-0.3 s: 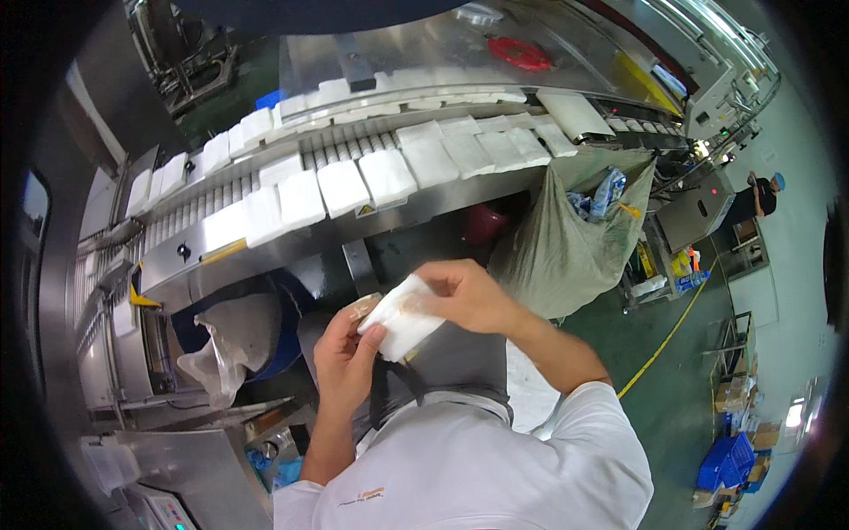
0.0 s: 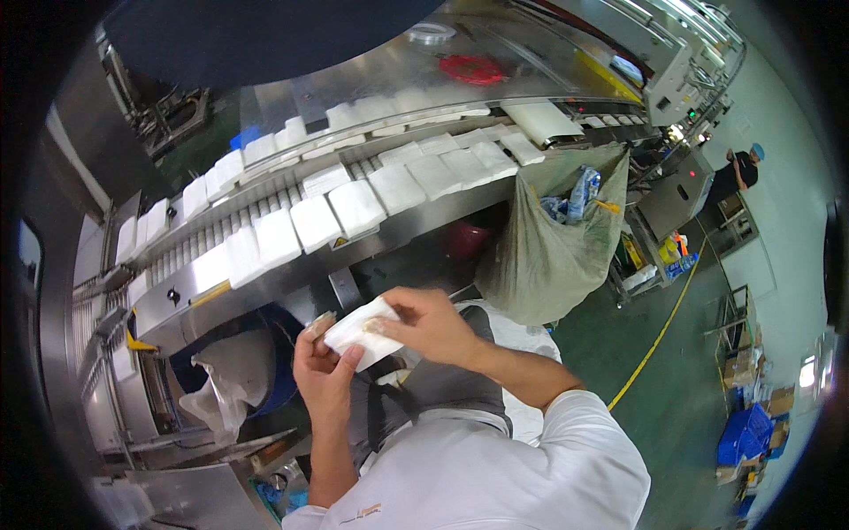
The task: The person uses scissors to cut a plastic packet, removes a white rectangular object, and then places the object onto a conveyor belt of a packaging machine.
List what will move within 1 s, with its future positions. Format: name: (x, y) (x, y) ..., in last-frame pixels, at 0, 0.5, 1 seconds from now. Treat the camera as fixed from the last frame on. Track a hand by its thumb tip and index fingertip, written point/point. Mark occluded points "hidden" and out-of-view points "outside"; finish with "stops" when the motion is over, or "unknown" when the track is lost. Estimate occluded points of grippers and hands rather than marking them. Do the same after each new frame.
white rectangular tissue stack: (363, 334) (363, 335) (350, 346)
left hand: (360, 350)/(329, 323) (341, 358)/(333, 341) (304, 390)/(281, 343)
right hand: (377, 328)/(378, 315) (411, 285)/(368, 335) (371, 341)/(353, 327)

